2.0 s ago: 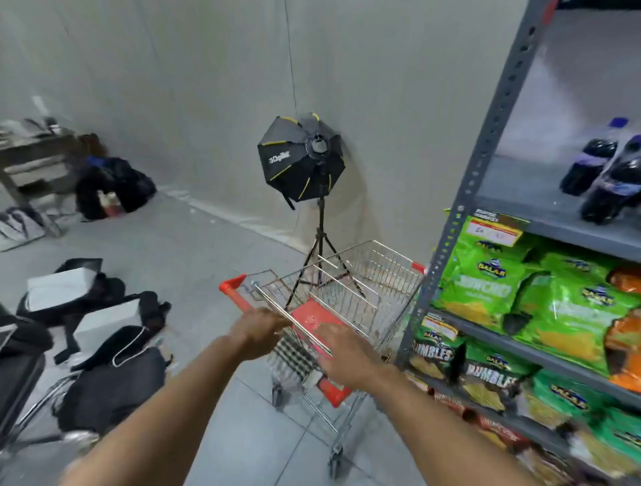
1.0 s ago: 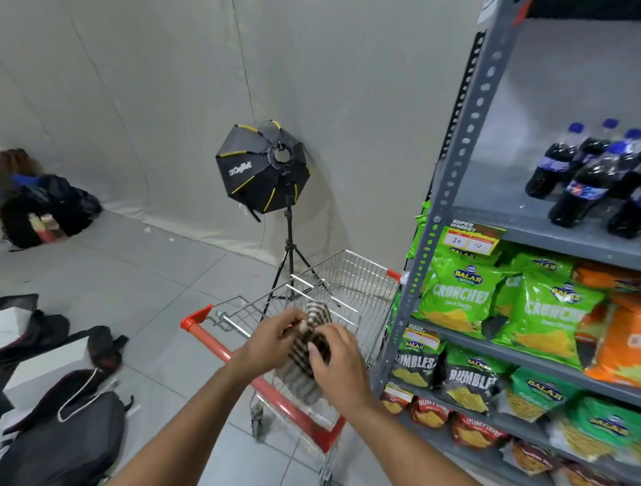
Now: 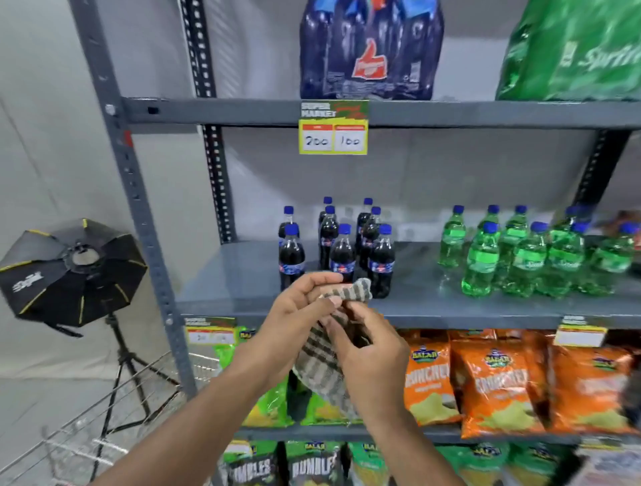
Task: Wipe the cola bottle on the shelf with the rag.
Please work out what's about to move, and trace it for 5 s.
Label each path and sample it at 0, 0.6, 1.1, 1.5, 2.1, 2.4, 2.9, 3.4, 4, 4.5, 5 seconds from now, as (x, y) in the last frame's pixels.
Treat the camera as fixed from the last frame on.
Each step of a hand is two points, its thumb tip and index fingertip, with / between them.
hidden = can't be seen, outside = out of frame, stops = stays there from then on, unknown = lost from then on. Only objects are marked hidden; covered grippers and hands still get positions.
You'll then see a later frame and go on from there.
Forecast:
checkered rag: (324, 351) (374, 302) (367, 292) (361, 279) (346, 283) (346, 280) (345, 298) (352, 270) (351, 269) (349, 280) (345, 301)
left hand: (337, 298)/(342, 281) (347, 235)/(348, 219) (355, 228)/(359, 219) (351, 227)/(362, 222) stops
right hand: (329, 321)/(343, 302) (380, 284)/(382, 272) (363, 271)/(363, 263) (353, 259)/(352, 253) (350, 278)/(349, 267) (352, 274)/(349, 262) (354, 296)/(351, 287) (354, 266)/(350, 254) (354, 252)/(349, 245) (353, 268)/(349, 260) (356, 293)/(351, 284)

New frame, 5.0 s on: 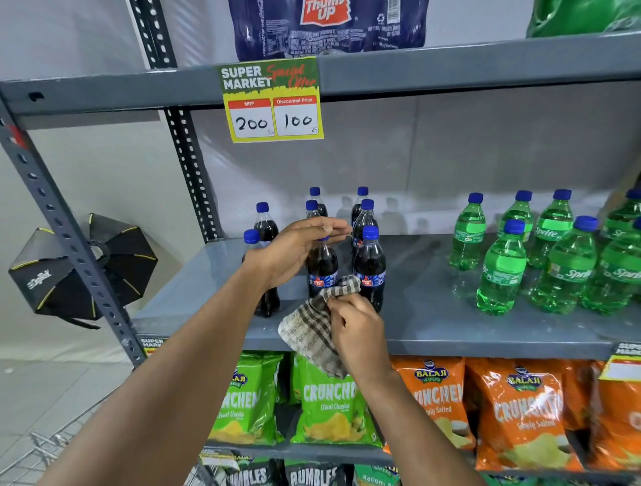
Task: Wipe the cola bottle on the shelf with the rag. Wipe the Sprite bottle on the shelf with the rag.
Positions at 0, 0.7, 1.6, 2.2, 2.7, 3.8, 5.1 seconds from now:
checkered rag: (314, 327) (384, 305) (367, 317) (366, 327) (368, 320) (370, 294) (400, 336)
left hand: (326, 232)/(344, 227) (381, 229)/(386, 214) (380, 235)/(394, 223) (384, 237)/(397, 225) (376, 235)/(391, 223) (379, 237)/(397, 226) (391, 229)/(403, 210)
right hand: (335, 312)/(330, 301) (404, 273)/(397, 265) (379, 297)/(375, 282) (381, 305)/(374, 293) (384, 299)/(378, 285) (384, 266)/(377, 253) (435, 316)/(432, 305)

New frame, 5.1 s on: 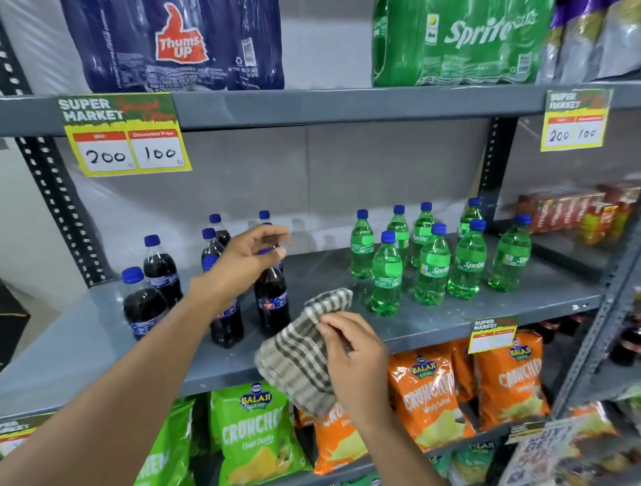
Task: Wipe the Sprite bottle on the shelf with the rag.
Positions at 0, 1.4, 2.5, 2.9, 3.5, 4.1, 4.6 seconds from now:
checkered rag: (298, 353) (379, 307) (376, 303) (369, 336) (370, 323) (367, 312) (362, 305)
left hand: (283, 251)/(291, 232) (374, 236)/(384, 227) (391, 238)/(406, 232) (387, 240)/(402, 232) stops
right hand: (329, 327)/(324, 317) (384, 287)/(379, 274) (391, 277)/(384, 268) (381, 320)/(375, 309) (387, 298)/(381, 286) (381, 293)/(394, 274) (377, 275)/(387, 259)

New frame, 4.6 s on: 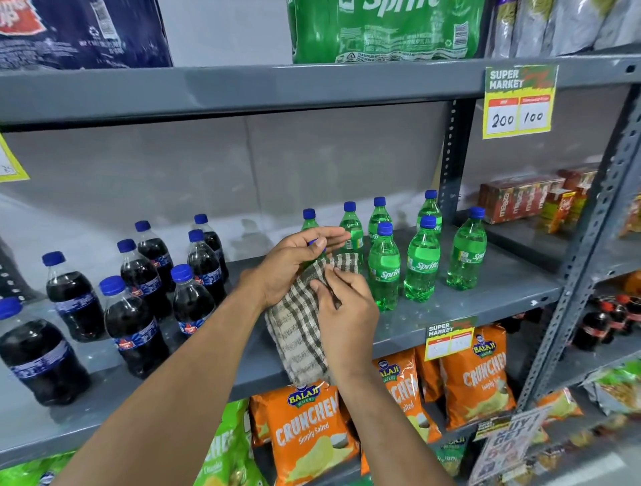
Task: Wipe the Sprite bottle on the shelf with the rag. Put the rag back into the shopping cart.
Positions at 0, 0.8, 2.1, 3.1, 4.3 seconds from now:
checkered rag: (299, 321) (310, 354) outside hidden hidden
left hand: (325, 244)/(344, 234) (331, 242)/(349, 230) (160, 438)/(191, 402) unknown
right hand: (317, 284)/(327, 266) (331, 324)/(330, 305) (202, 461)/(176, 375) unknown

